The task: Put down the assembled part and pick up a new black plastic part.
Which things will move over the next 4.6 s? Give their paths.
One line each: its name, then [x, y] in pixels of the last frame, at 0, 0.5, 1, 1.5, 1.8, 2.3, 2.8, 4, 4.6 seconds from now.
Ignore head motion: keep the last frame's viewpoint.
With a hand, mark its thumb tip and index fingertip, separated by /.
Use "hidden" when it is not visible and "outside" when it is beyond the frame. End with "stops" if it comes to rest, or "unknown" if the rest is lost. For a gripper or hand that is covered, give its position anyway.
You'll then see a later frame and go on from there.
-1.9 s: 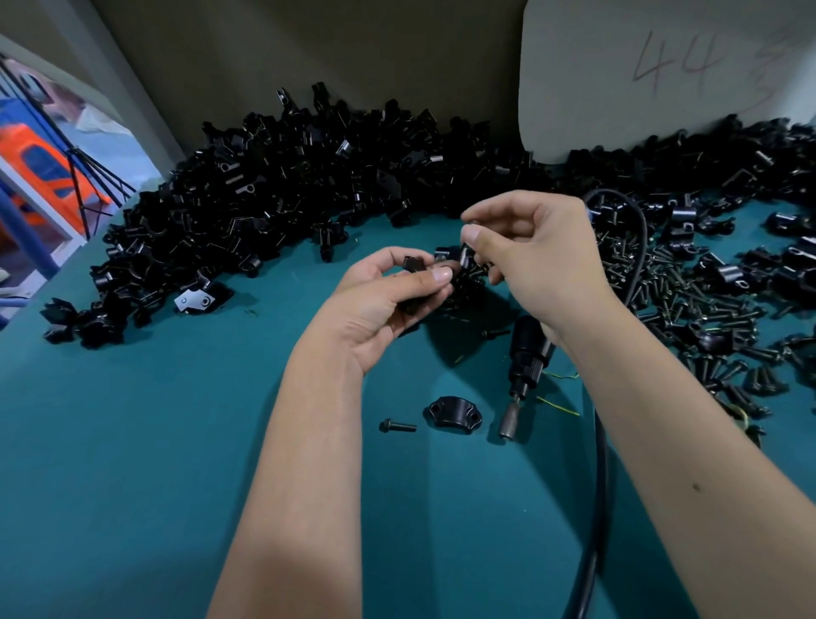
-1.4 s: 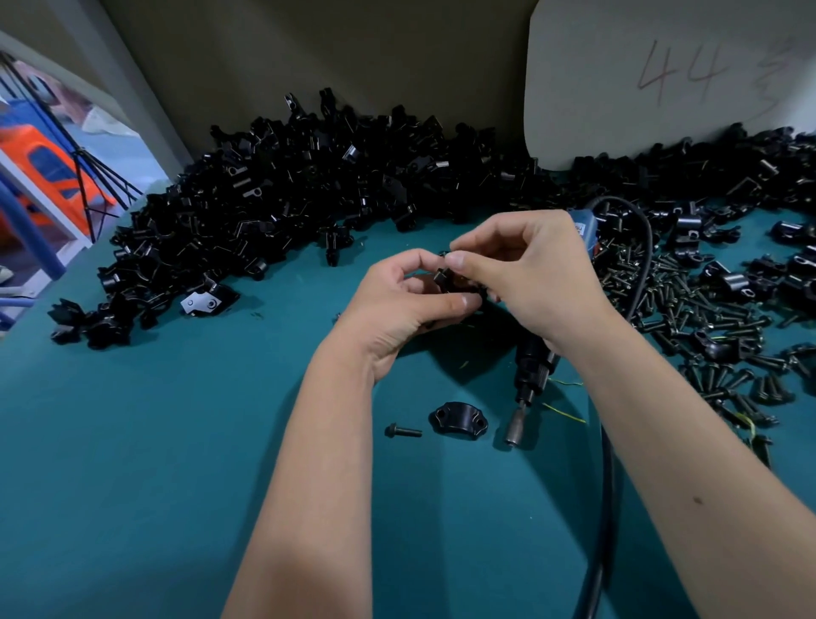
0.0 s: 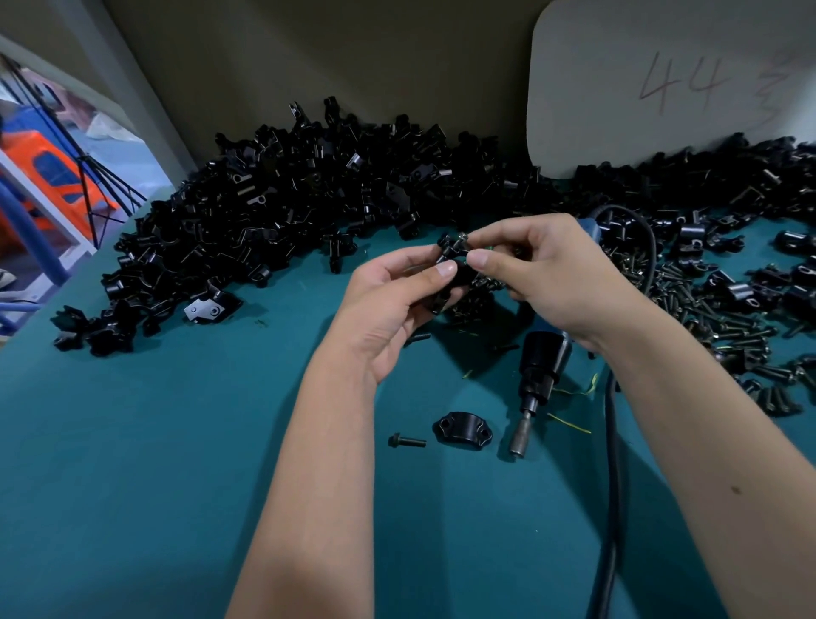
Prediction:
black clamp assembly: [451, 268] [451, 272] [450, 277] [454, 276] [452, 270] [467, 260] [467, 263] [488, 270] [458, 267]
dark metal screw: [462, 243] [451, 241] [445, 246] [449, 247] [439, 239] [450, 225] [453, 227] hidden hidden
left hand: [452, 274]/[449, 255] [452, 262]/[455, 254] [449, 260]/[442, 264] [454, 262]/[447, 266] [447, 253]/[442, 260] [457, 243]/[463, 243] [460, 246]/[464, 246] [499, 284]/[478, 278] [456, 227]/[467, 246]
right hand: [467, 252]/[460, 249] [469, 233]/[458, 252] [499, 252]/[484, 249] [477, 258]/[483, 247] [483, 235]/[464, 233] [484, 220]/[473, 228] [481, 215]/[487, 233] [487, 228]/[501, 282] [454, 269]/[462, 246]

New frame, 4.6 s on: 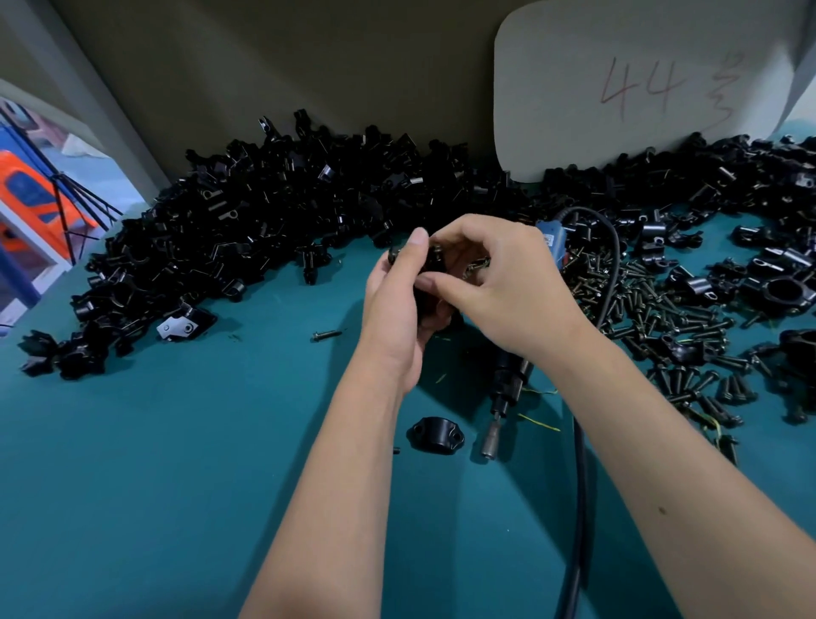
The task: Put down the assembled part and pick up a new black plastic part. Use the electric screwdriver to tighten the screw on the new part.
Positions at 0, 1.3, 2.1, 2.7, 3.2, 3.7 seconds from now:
black clamp assembly: [426, 274] [423, 311] [437, 343] stops
blue electric screwdriver: [513, 362] [579, 222] [642, 222] [638, 219] stops
left hand: [422, 235]/[436, 253] [438, 287]/[425, 312] [450, 326]/[430, 333] [455, 326]/[440, 335] stops
right hand: [420, 277]/[428, 254] [572, 177]/[577, 207] [656, 153]/[644, 174] [647, 156]/[641, 172] stops

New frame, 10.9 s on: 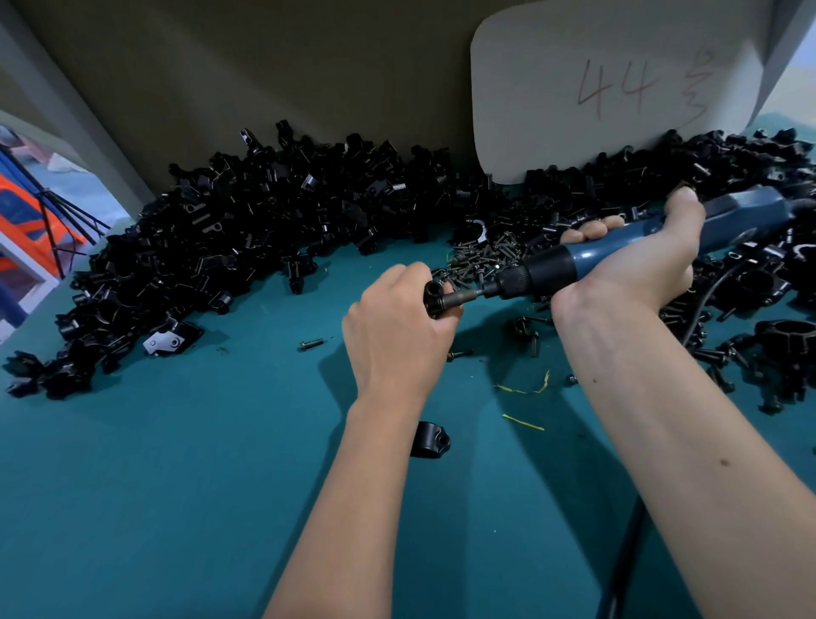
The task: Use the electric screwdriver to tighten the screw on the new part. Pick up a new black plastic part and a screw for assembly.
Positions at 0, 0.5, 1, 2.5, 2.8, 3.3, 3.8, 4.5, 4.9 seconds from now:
black clamp assembly: [435, 300] [431, 295] [343, 284] hidden hidden hidden hidden hidden hidden
blue electric screwdriver: hidden hidden [627, 219] [494, 323] stops
black clamp cap: hidden hidden hidden hidden hidden hidden [586, 212] [456, 222] [457, 221]
left hand: [446, 285]/[418, 307] [440, 277]/[415, 304] [371, 276]/[347, 307] [634, 245]/[642, 267] [805, 301]/outside [622, 299]/[652, 295] [530, 227]/[548, 234] [378, 267]/[373, 264] [369, 264]/[383, 290]

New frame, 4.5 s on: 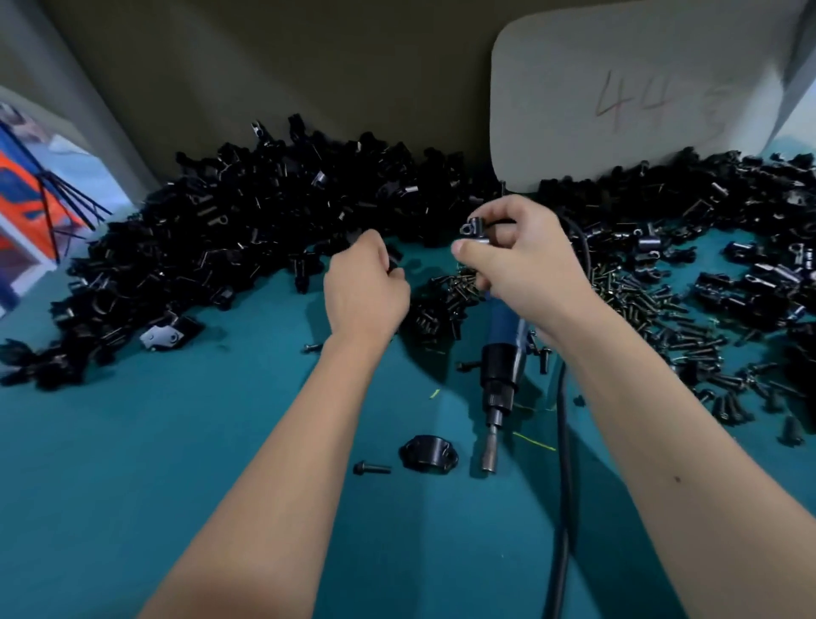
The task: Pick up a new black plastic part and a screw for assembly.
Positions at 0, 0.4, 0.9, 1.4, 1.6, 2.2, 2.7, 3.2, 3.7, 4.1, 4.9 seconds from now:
black clamp cap: [473, 230] [474, 229] [474, 239] [455, 244] [450, 246] [438, 242] [429, 241] [425, 244] [343, 245] [376, 252] [412, 268]
black clamp body: hidden [404, 271] [409, 278] [413, 290] [414, 285] [434, 282] [425, 281] [410, 283] [334, 280] [363, 284] [401, 294]
dark metal screw: hidden hidden hidden hidden hidden hidden hidden hidden hidden [458, 251] [410, 256]
left hand: [387, 271]/[383, 267] [381, 268]/[395, 296] [381, 265]/[409, 265] [401, 271]/[441, 241] [404, 287]/[428, 260] [422, 251]/[446, 253] [424, 258]/[425, 245] [414, 258]/[416, 251] [333, 248]/[339, 254] [368, 254]/[372, 255] [402, 269]/[404, 267]
right hand: [455, 241]/[469, 222] [468, 242]/[469, 212] [466, 256]/[467, 221] [461, 261]/[455, 227] [460, 269]/[451, 234] [448, 261]/[441, 231] [438, 266]/[439, 232] [430, 274]/[433, 252] [447, 336]/[439, 324] [454, 259]/[442, 248] [432, 247]/[414, 233]

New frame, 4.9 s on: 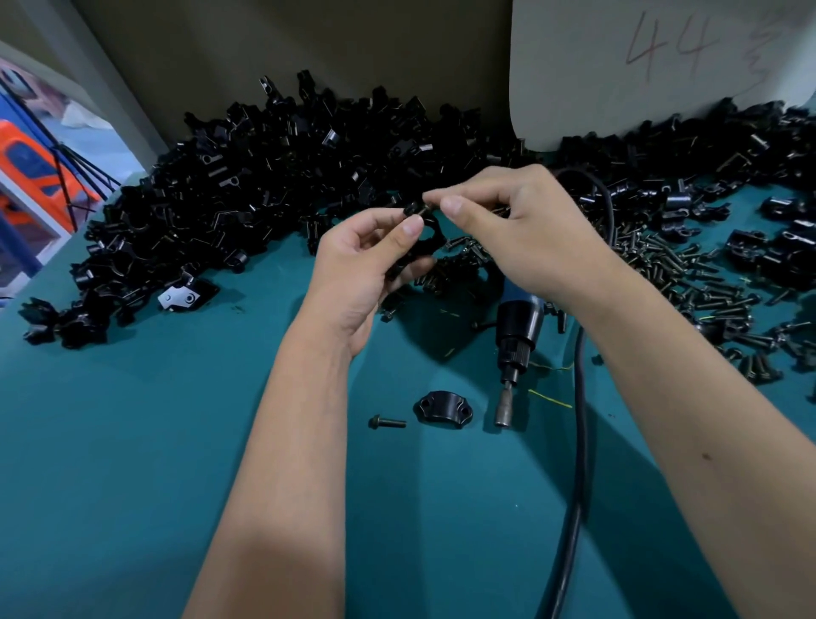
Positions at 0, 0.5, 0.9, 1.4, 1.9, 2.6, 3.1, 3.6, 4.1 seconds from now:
black clamp cap: [427, 225] [402, 220] [404, 220] [428, 223] [433, 228] [436, 222] [432, 226] [434, 224] [441, 213]
black clamp body: [416, 251] [389, 251] [393, 255] [414, 262] [417, 266] [423, 261] [418, 258] [415, 258] [425, 251]
dark metal screw: [425, 211] [388, 205] [390, 206] [414, 210] [420, 216] [424, 205] [416, 202] [422, 198] [428, 194]
left hand: [416, 225]/[419, 223] [412, 235]/[401, 226] [418, 234]/[407, 231] [441, 239]/[430, 230] [441, 245]/[439, 231] [438, 210]/[459, 213] [432, 213]/[451, 215] [426, 211]/[458, 215] [426, 210]/[450, 207]
right hand: [447, 200]/[429, 187] [469, 278]/[463, 279] [461, 280]/[457, 271] [465, 206]/[461, 197] [455, 226]/[454, 208] [447, 217]/[457, 219] [438, 209]/[448, 217] [433, 208]/[447, 221] [446, 184]/[453, 200]

